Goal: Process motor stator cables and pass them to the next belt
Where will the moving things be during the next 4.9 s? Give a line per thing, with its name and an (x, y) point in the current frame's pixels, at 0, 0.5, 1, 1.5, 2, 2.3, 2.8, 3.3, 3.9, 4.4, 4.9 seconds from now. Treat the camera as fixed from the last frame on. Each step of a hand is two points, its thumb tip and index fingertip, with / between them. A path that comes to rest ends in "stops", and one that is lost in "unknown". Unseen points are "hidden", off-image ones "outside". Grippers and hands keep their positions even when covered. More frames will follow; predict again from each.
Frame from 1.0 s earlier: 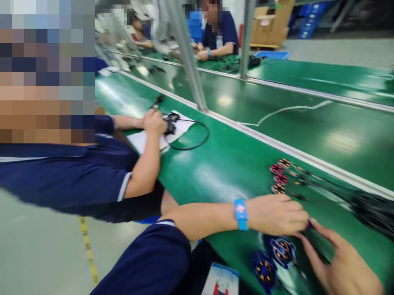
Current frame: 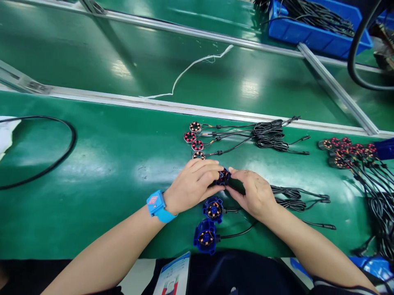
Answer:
blue-housed stator with black cable: (223, 176) (222, 175) (224, 175) (224, 175) (224, 175) (224, 175) (223, 174) (222, 174) (225, 171) (224, 168) (220, 169)
left hand: (224, 188)/(219, 179) (227, 188)/(219, 169) (228, 188)/(219, 169) (229, 187)/(226, 175) (228, 185)/(221, 171) (228, 186)/(221, 173) (228, 184)/(218, 172) (227, 185)/(219, 170) (223, 181)/(226, 177) (224, 180)/(229, 175) (225, 184)/(217, 163)
right hand: (229, 186)/(229, 177) (227, 184)/(232, 182) (233, 180)/(236, 169) (238, 172)/(240, 173) (230, 174)/(232, 187) (228, 176)/(235, 189) (231, 179)/(231, 169) (232, 181)/(225, 173) (231, 179)/(228, 167) (232, 176)/(231, 165) (231, 178)/(228, 168)

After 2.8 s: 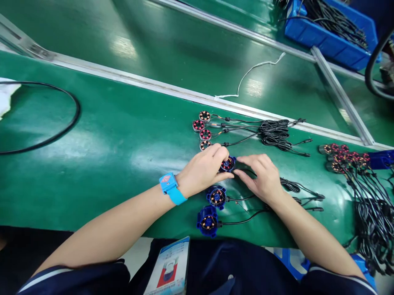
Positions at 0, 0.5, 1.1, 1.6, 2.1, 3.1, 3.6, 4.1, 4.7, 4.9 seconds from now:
blue-housed stator with black cable: (228, 165) (227, 165) (232, 162) (231, 159) (226, 159) (240, 160) stops
blue-housed stator with black cable: (216, 197) (216, 197) (216, 197) (216, 197) (216, 197) (216, 197) (229, 178) (234, 180) stops
blue-housed stator with black cable: (208, 221) (208, 221) (208, 221) (208, 221) (208, 221) (208, 221) (215, 196) (222, 194) stops
left hand: (233, 175)/(225, 162) (231, 175)/(226, 160) (230, 170)/(232, 168) (230, 170)/(235, 166) (230, 174)/(225, 153) (234, 262)/(249, 218) (230, 222)/(244, 189) (222, 166)/(217, 137) (225, 171)/(221, 144) (225, 170)/(221, 147)
right hand: (237, 170)/(237, 161) (236, 172)/(230, 164) (236, 170)/(236, 157) (238, 167)/(239, 156) (236, 169)/(235, 158) (288, 216)/(290, 185) (297, 228)/(303, 215) (226, 214)/(231, 163) (240, 210)/(245, 168) (240, 203)/(248, 168)

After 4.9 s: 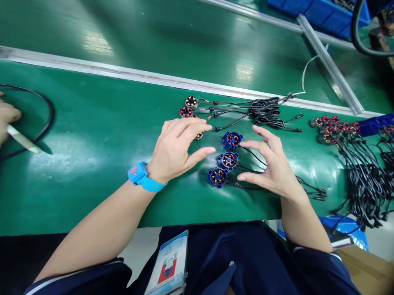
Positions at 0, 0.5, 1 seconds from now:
right hand: (236, 182)/(240, 147) (212, 190)/(218, 173) (220, 192)/(226, 165)

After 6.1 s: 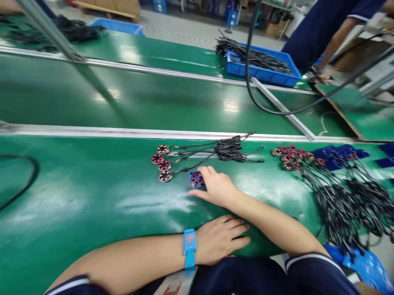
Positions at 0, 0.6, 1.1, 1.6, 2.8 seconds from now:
blue-housed stator with black cable: (197, 179) outside (379, 143) (329, 148) hidden
bunch of four bare stators with black cables: (200, 154) (200, 154) (200, 154) (200, 154) (217, 172)
right hand: (187, 195)/(196, 172) outside (370, 145)/(390, 140) (330, 135)/(337, 138) (254, 184)/(249, 173)

